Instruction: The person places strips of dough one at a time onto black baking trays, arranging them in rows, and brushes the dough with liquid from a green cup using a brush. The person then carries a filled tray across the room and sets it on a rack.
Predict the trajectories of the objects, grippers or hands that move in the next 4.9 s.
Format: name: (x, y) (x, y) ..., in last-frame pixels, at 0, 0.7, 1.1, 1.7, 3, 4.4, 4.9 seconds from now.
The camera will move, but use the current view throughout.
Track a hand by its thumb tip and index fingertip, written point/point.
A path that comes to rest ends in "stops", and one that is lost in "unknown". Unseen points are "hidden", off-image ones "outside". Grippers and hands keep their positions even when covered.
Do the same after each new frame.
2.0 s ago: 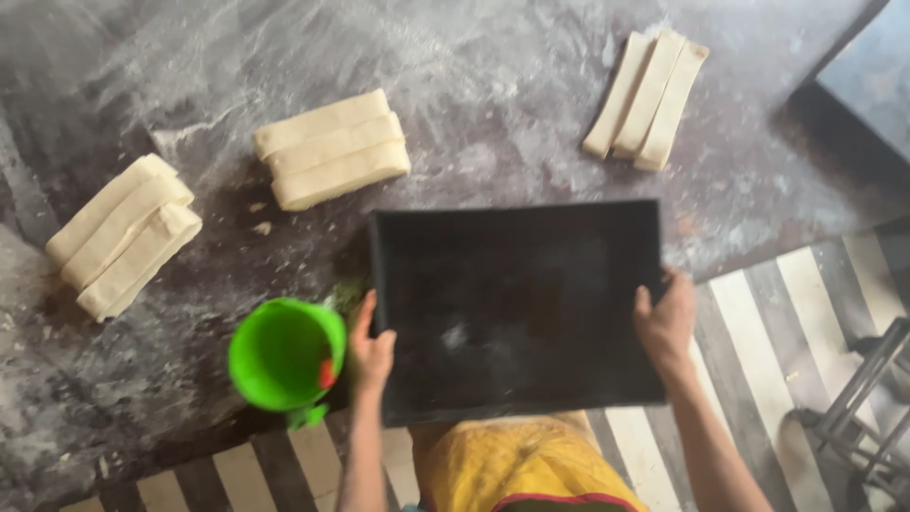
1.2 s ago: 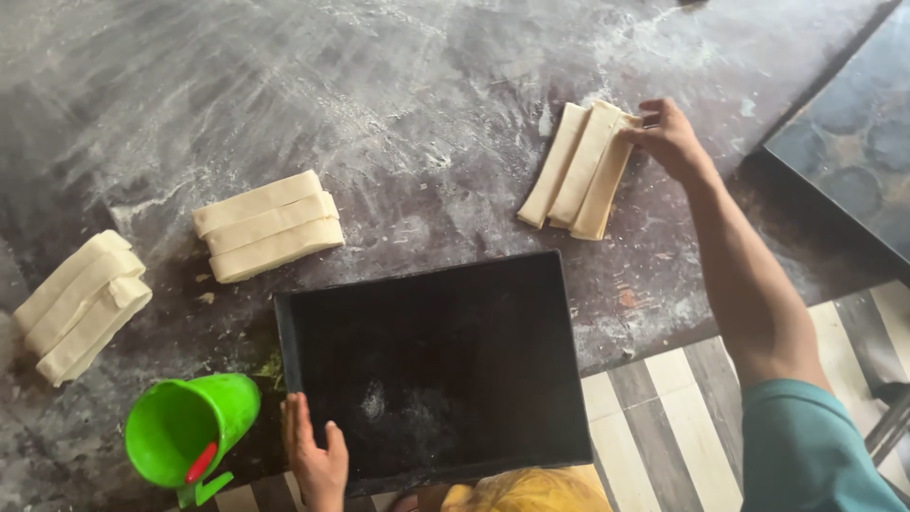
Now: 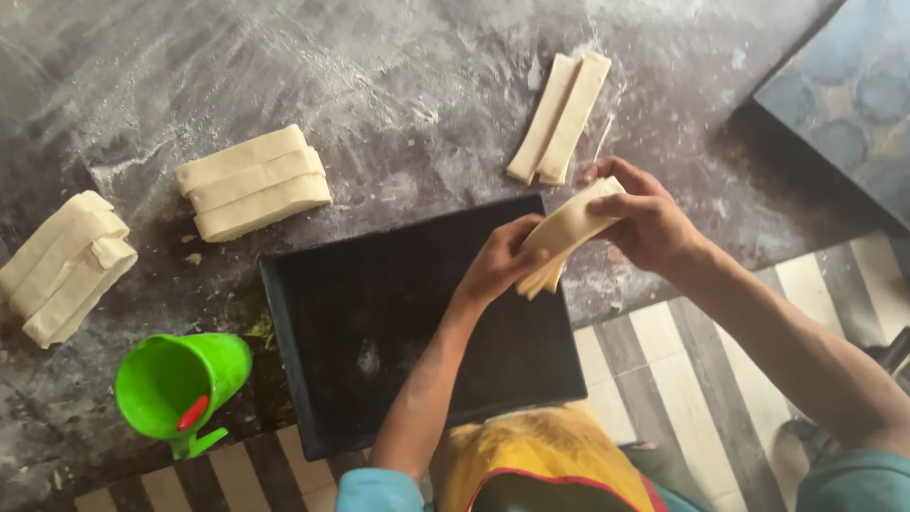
dough strip: (572, 228) (511, 375) (518, 379) (499, 377) (495, 345) (483, 283) (471, 299)
left hand: (547, 253)/(557, 235) (488, 387)/(479, 369) (485, 401)/(485, 381) (485, 385)/(488, 374) (476, 357)/(474, 350) (439, 292)/(441, 281) unknown
right hand: (597, 206)/(589, 181) (547, 376)/(541, 355) (559, 377)/(549, 360) (537, 398)/(527, 369) (521, 340)/(527, 327) (533, 291)/(528, 278) (514, 301)/(517, 295)

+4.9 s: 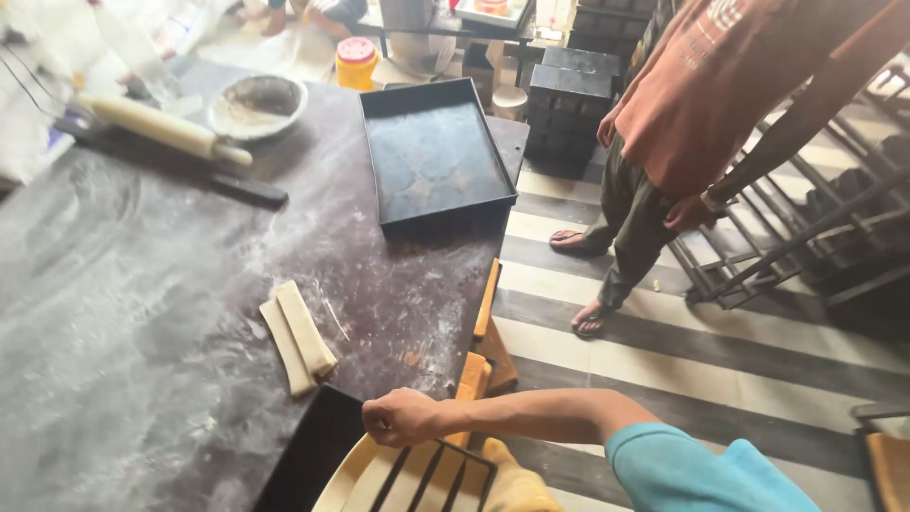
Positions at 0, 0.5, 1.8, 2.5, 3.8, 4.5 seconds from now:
dough strip: (346, 476) (301, 448) (265, 468) stops
dough strip: (373, 479) (373, 479) (313, 478) (303, 463) stops
dough strip: (408, 478) (408, 478) (408, 478) (386, 474) (343, 464) (343, 464)
dough strip: (439, 482) (439, 482) (439, 482) (439, 482) (377, 473) (373, 472)
right hand: (372, 439)/(371, 433) (344, 393)/(335, 390) (367, 420)/(339, 414) (412, 433)/(382, 427) (404, 434)/(381, 432) (459, 448)/(453, 442)

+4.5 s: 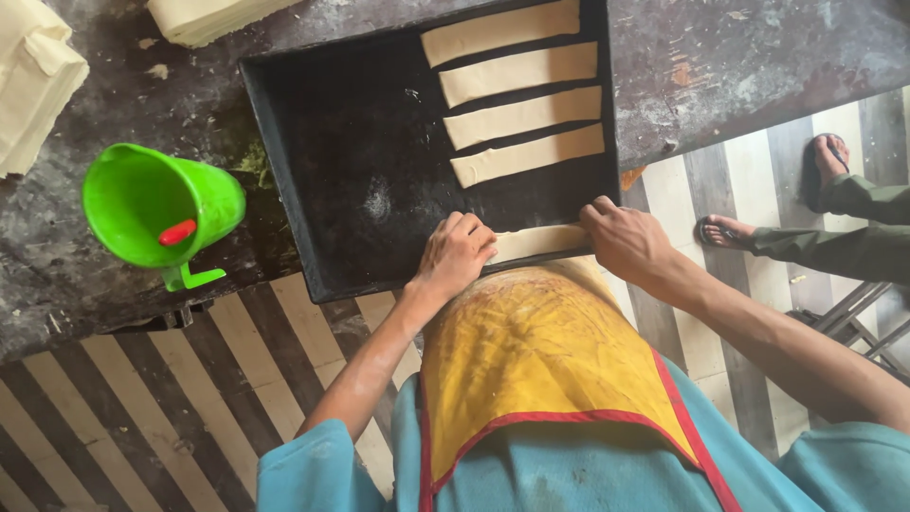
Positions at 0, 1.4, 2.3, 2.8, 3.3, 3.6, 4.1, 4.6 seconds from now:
dough strip: (540, 240) (533, 198) (559, 207) stops
dough strip: outside outside outside outside outside outside (514, 23) (444, 246)
left hand: (497, 251)/(492, 241) (498, 203)/(493, 190) (339, 253)/(292, 237) unknown
right hand: (592, 232)/(592, 221) (577, 195)/(578, 179) outside outside outside outside outside (473, 239)/(469, 226)

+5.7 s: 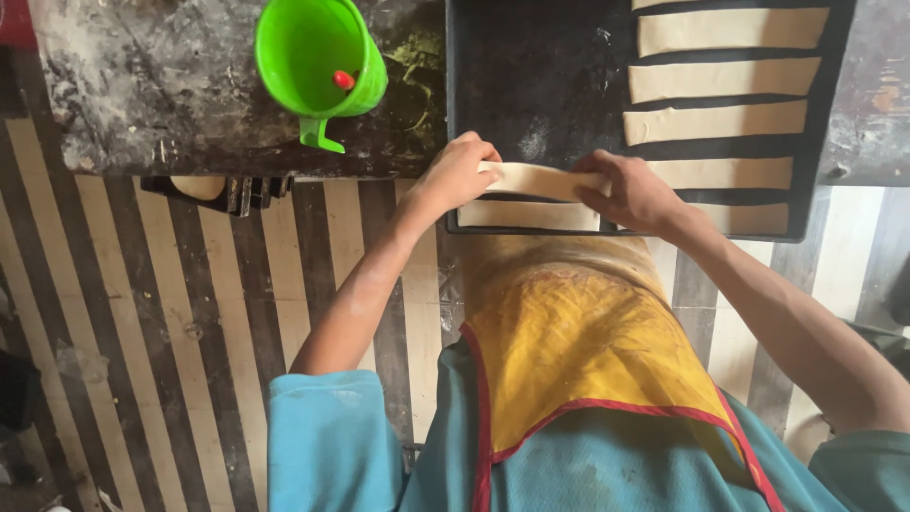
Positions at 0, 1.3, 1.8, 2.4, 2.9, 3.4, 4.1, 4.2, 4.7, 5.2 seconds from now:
dough strip: (540, 181) (562, 117) (560, 106) (558, 94) (572, 116) (578, 112) (575, 55) (580, 47) outside outside
left hand: (496, 175)/(496, 166) (509, 104)/(513, 100) unknown
right hand: (577, 195)/(577, 173) (595, 143)/(584, 103) unknown

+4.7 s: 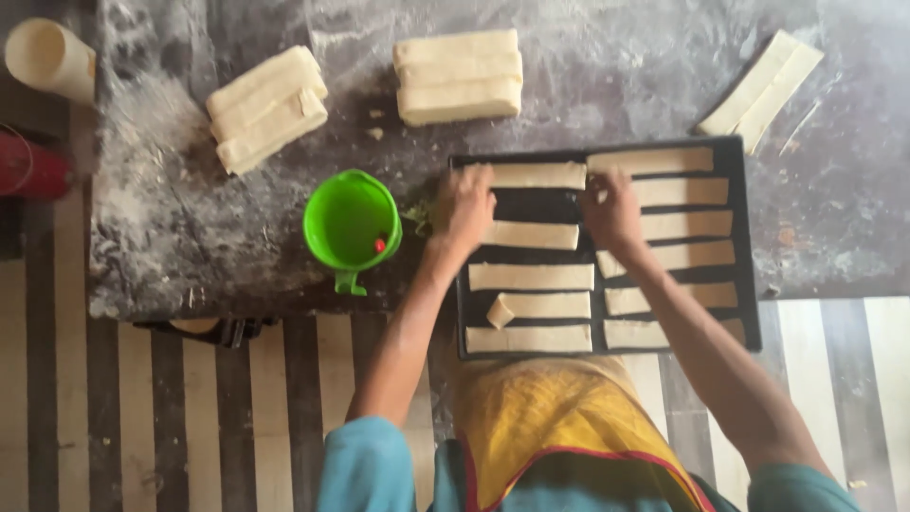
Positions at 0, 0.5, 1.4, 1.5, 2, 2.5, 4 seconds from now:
dough strip: (530, 235) (530, 236) (525, 210) (525, 206) (529, 213) stops
dough strip: (530, 277) (530, 277) (530, 277) (530, 277) (528, 250) stops
dough strip: (542, 306) (542, 306) (542, 306) (542, 306) (542, 306) (540, 304) (528, 331)
left hand: (494, 199)/(491, 180) (489, 239)/(490, 213) (485, 222)/(481, 197) (485, 230)/(483, 201) (487, 262)/(489, 237) (515, 320)/(519, 297) (462, 356)/(454, 329)
right hand: (583, 194)/(586, 179) (565, 223)/(564, 203) (560, 223)/(555, 194) (564, 236)/(559, 207) (566, 262)/(555, 238) (566, 317)/(558, 290) (694, 145)/(690, 136)

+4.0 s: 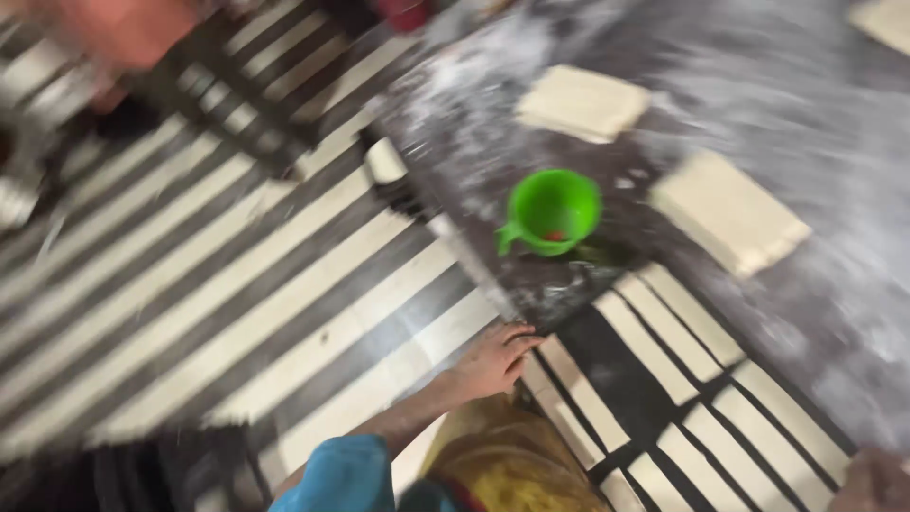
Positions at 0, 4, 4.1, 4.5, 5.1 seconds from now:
left hand: (523, 361)/(538, 340) (352, 217)/(363, 221) (369, 235)/(382, 236) (441, 344)/(456, 351) (554, 418)/(568, 414)

